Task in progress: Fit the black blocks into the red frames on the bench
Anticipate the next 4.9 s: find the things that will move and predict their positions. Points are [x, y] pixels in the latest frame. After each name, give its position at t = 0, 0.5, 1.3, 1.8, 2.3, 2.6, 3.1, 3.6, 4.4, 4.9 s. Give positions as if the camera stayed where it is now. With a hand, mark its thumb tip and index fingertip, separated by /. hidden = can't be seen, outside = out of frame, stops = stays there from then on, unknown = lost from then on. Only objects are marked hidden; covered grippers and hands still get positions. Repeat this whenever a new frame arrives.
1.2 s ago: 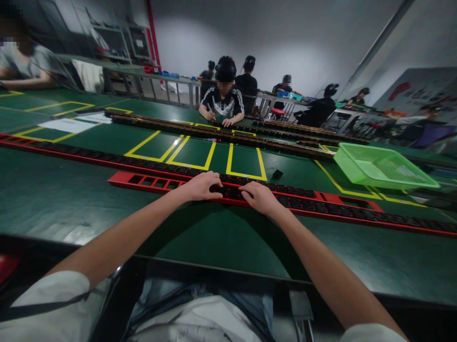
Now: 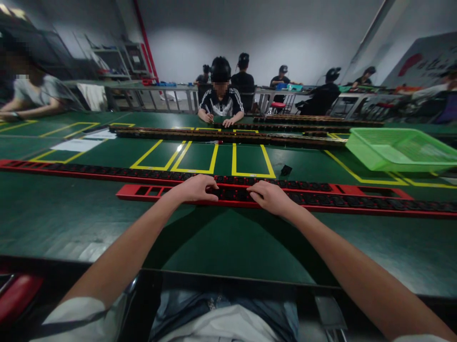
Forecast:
long red frame with black blocks and several empty slots: [301, 200] [302, 199] [302, 199] [302, 200] [300, 198] [301, 197] [301, 199] [291, 201] [303, 199] [295, 198]
left hand: [218, 198]/[217, 191] [222, 197]/[223, 190] [224, 190]/[225, 190] [225, 190]/[226, 189] [226, 191]/[227, 189] [227, 191]/[227, 189] [228, 191]/[231, 188] [230, 197]/[231, 192] [224, 190]/[229, 188] [227, 192]/[229, 189]
right hand: [251, 192]/[246, 191] [251, 192]/[245, 191] [251, 192]/[245, 190] [251, 192]/[245, 191] [251, 192]/[245, 191] [251, 190]/[246, 189] [251, 191]/[246, 189] [249, 194]/[243, 193] [255, 205]/[245, 187] [251, 204]/[240, 185]

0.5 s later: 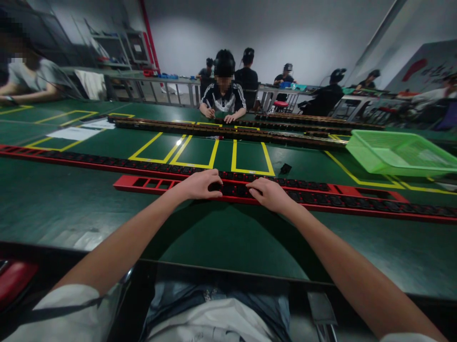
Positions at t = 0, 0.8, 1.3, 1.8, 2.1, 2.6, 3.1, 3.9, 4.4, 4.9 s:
long red frame with black blocks and several empty slots: [300, 199] [300, 200] [300, 200] [298, 199] [299, 198] [299, 199] [289, 201] [301, 199] [293, 199] [286, 198]
right hand: [249, 190]/[244, 189] [250, 190]/[244, 188] [250, 190]/[244, 188] [250, 190]/[244, 188] [250, 188]/[245, 187] [250, 189]/[245, 187] [248, 192]/[242, 190] [253, 203]/[244, 185] stops

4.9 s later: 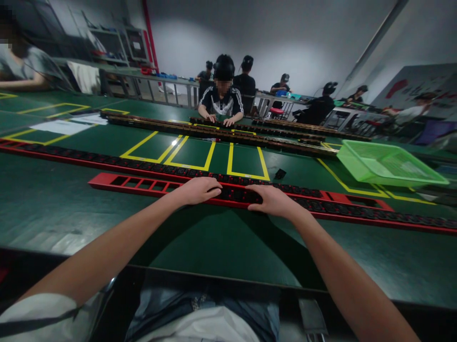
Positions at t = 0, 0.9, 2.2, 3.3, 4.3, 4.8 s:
right hand: [247, 207]/[242, 187] [251, 207]/[243, 189] [243, 206]/[237, 188] [242, 205]/[237, 188] [260, 208]/[254, 194] [252, 206]/[248, 195]

